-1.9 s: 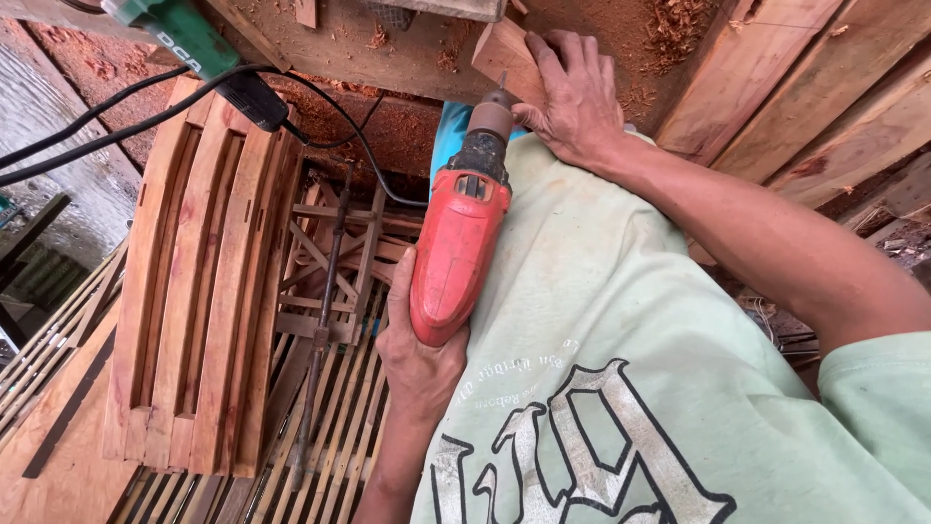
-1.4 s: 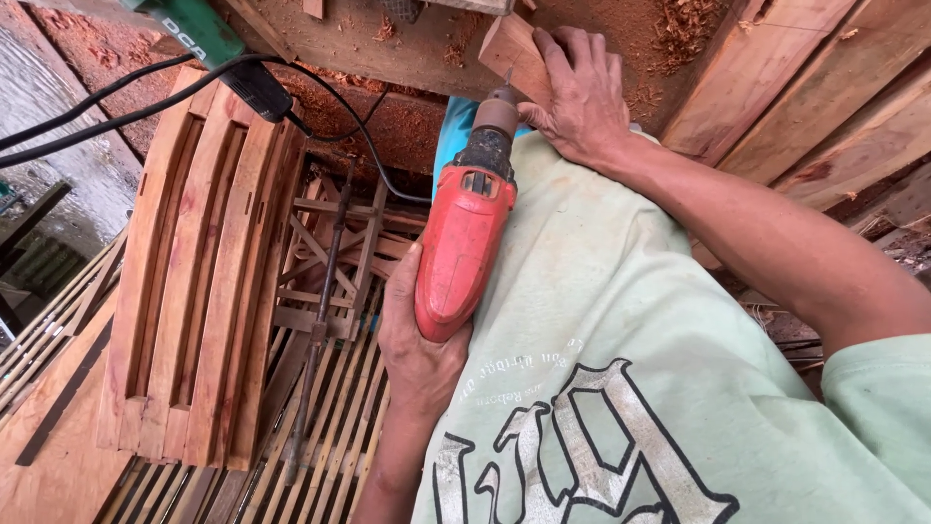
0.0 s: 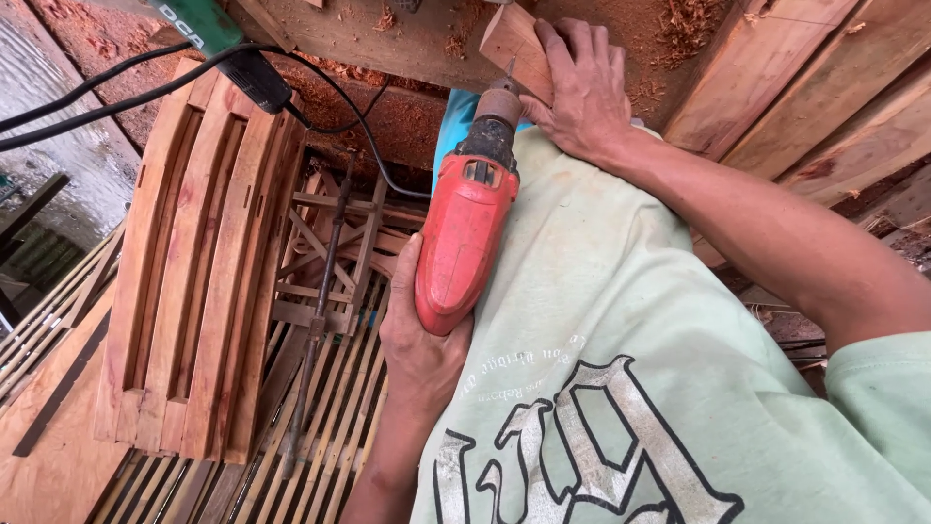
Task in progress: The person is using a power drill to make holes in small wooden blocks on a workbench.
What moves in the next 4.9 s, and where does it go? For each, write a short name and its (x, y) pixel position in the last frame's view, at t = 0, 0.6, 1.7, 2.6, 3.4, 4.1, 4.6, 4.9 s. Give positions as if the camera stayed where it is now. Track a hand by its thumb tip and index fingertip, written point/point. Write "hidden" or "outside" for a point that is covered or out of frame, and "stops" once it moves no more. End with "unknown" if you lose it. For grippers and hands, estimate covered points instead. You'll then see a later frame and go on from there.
red power drill: (465, 221) (477, 207) (484, 205) (483, 183) (400, 190) (376, 145) (371, 146) (382, 151)
small wooden block: (518, 49) (513, 55) (520, 69) (510, 51) (545, 63) outside outside outside
left hand: (461, 306)/(414, 238) (462, 299)/(416, 211) (466, 299)/(424, 208) (483, 273)/(428, 199) (411, 269)/(351, 204) (373, 225)/(334, 148) (371, 219)/(330, 144) (383, 223)/(343, 147)
right hand: (519, 104)/(540, 21) (543, 91)/(545, 25) (542, 105)/(545, 33) (528, 108)/(545, 34) (557, 120)/(581, 37) outside outside outside

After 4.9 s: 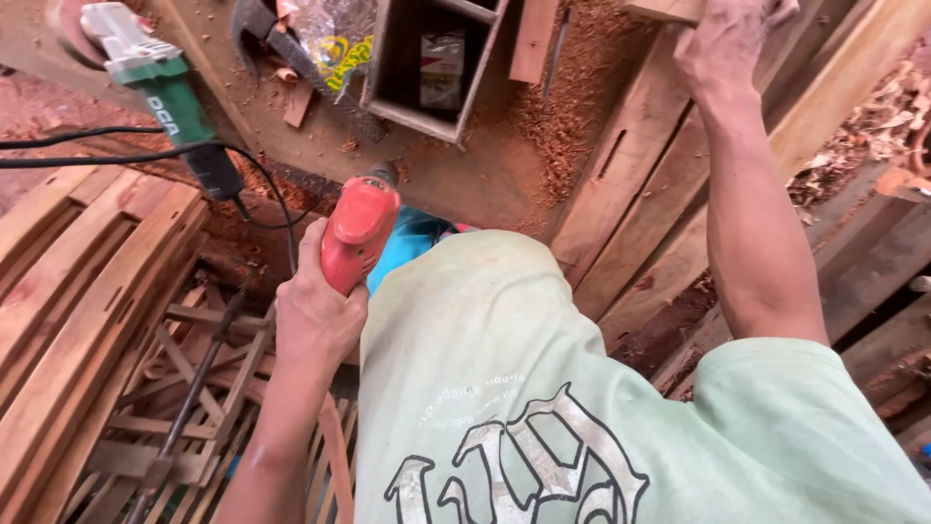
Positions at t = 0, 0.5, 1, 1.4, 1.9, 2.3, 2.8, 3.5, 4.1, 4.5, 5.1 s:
red power drill: (359, 229) (354, 226) (356, 232) (364, 230) (368, 288) (407, 289) (420, 280) (420, 284) (438, 273) (447, 279) (451, 280)
small wooden block: (669, 9) (585, 135) (475, 182) (459, 177) (457, 176) (471, 174) (473, 173) (472, 174) (467, 184) stops
left hand: (351, 286)/(324, 222) (344, 282)/(317, 219) (346, 285)/(319, 224) (362, 289)/(326, 228) (361, 360)/(321, 289) (399, 360)/(359, 297) (407, 351)/(373, 287) (411, 352)/(374, 289) (433, 335)/(393, 272) (450, 341)/(399, 278) (450, 336)/(400, 276)
right hand: (695, 35)/outside (595, 152)/(584, 114) (485, 215)/(488, 160) (466, 208)/(476, 153) (472, 206)/(477, 159) (458, 221)/(476, 164) (463, 218)/(474, 169) (463, 220)/(474, 169) (485, 224)/(490, 169) stops

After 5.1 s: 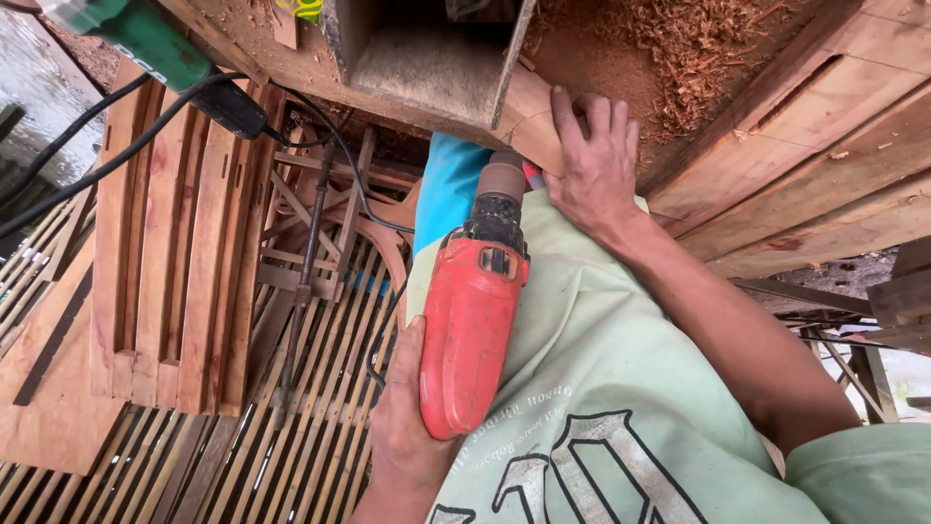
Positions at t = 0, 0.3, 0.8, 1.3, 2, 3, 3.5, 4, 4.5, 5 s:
red power drill: (474, 313) (473, 303) (478, 290) (456, 303) (434, 365) (377, 318) (383, 323) (413, 319) (428, 316) (429, 313)
small wooden block: (532, 121) (531, 118) (530, 122) (522, 76) (513, 72) (566, 115) (519, 116) (507, 134) (505, 147) (504, 147)
left hand: (467, 379)/(409, 326) (474, 368)/(409, 318) (476, 360)/(420, 306) (461, 375)/(426, 287) (455, 408)/(415, 359) (391, 362)/(344, 325) (390, 376)/(339, 332) (411, 385)/(358, 342) (423, 380)/(377, 337) (426, 378)/(377, 334)
right hand: (550, 163)/(561, 85) (549, 166)/(560, 85) (541, 166)/(559, 91) (561, 95)/(575, 92) (550, 104)/(565, 97) (589, 112)/(664, 76) (543, 148)/(554, 116) (495, 193)/(517, 102) (499, 205)/(512, 114) (500, 206)/(511, 117)

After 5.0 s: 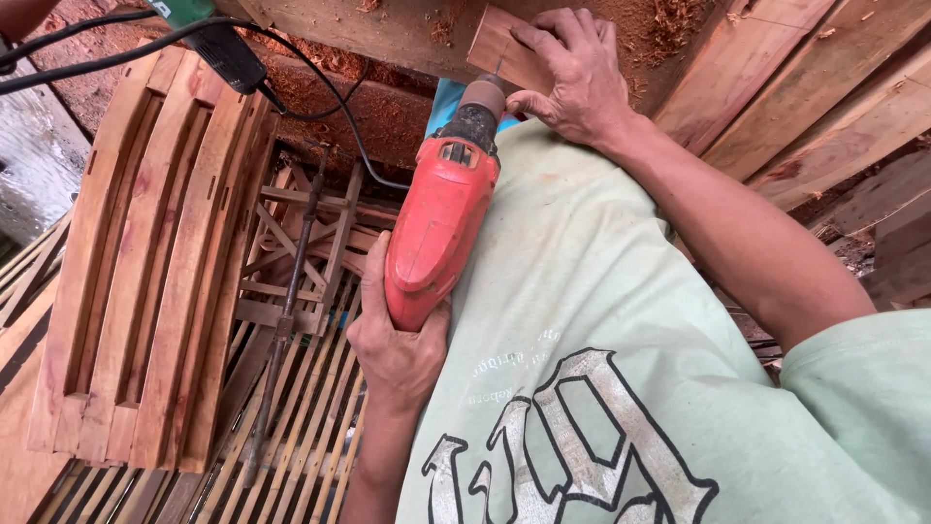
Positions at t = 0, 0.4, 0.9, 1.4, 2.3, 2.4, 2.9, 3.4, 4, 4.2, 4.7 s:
red power drill: (439, 215) (442, 215) (464, 211) (478, 200) (484, 189) (482, 187) (486, 154) (454, 198) (359, 240) (345, 247) (392, 220)
small wooden block: (511, 49) (509, 51) (506, 55) (504, 52) (508, 60) (507, 61) (504, 44) (513, 20) (500, 1) outside (513, 29)
left hand: (436, 300)/(381, 238) (438, 296)/(383, 236) (455, 287)/(405, 215) (474, 287)/(416, 210) (484, 262)/(422, 198) (487, 260)/(423, 196) (493, 253)/(436, 170) (469, 270)/(432, 181) (403, 318)/(337, 255) (375, 315)/(309, 270) (406, 295)/(344, 246)
right hand: (509, 109)/(515, 27) (508, 111)/(516, 29) (519, 92)/(533, 24) (528, 76)/(537, 16) (512, 72)/(538, 19) (515, 71)/(537, 20) (536, 59)/(544, 44) (549, 27)/(555, 12) (509, 61)/outside (507, 50)/outside (552, 85)/(549, 19)

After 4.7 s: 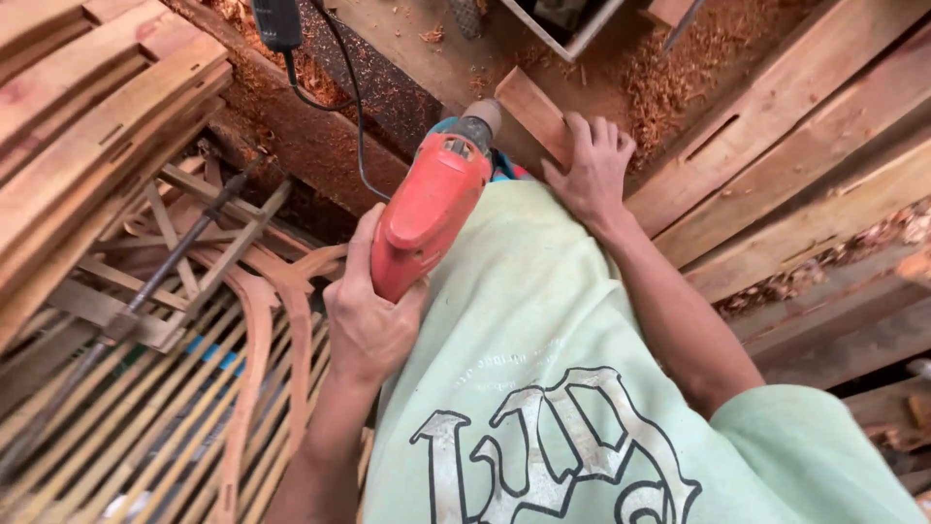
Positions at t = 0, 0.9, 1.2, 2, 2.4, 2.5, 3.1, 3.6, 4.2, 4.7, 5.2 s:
red power drill: (433, 204) (471, 199) (474, 198) (482, 199) (501, 191) (502, 193) (507, 190) (516, 173) (521, 156) (510, 172) (501, 205)
small wooden block: (535, 115) (539, 99) (539, 99) (531, 102) (524, 112) (523, 112) (528, 114) (528, 105) (520, 114) (516, 105) (518, 104)
left hand: (414, 279)/(379, 211) (446, 275)/(421, 196) (448, 273)/(427, 192) (454, 269)/(431, 195) (479, 259)/(449, 183) (475, 261)/(451, 184) (475, 251)/(458, 179) (485, 240)/(470, 166) (504, 225)/(474, 150) (495, 251)/(482, 163) (481, 286)/(463, 194)
right hand: (547, 167)/(566, 118) (524, 148)/(546, 93) (522, 148)/(545, 95) (518, 148)/(543, 94) (546, 153)/(565, 109) (548, 151)/(566, 107) (551, 121)/(567, 102) (546, 123)/(562, 107) (539, 152)/(558, 124) (549, 122)/(559, 125) (538, 128)/(556, 119)

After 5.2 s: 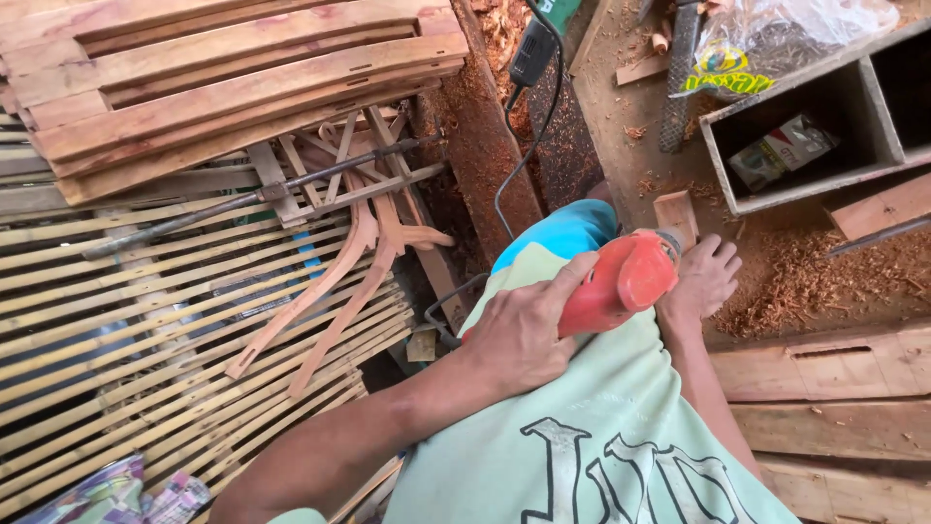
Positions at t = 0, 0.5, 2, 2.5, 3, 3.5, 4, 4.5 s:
red power drill: (623, 281) (532, 251) (578, 266) (579, 266) (575, 267) (580, 268) (599, 273) (614, 281)
small wooden block: (676, 218) (698, 258) (683, 232) (682, 231) (680, 230) (680, 230) (666, 227) (669, 229)
left hand: (568, 328)/(600, 256) (492, 303)/(499, 231) (527, 306)/(541, 239) (528, 304)/(540, 240) (526, 306)/(537, 241) (527, 307)/(542, 243) (545, 305)/(571, 245) (567, 312)/(585, 253)
right hand: (682, 247)/(703, 249) (698, 255)/(771, 226) (649, 253)/(697, 227) (648, 254)/(695, 224) (645, 253)/(694, 225) (647, 252)/(694, 226) (654, 258)/(697, 238) (672, 246)/(701, 238)

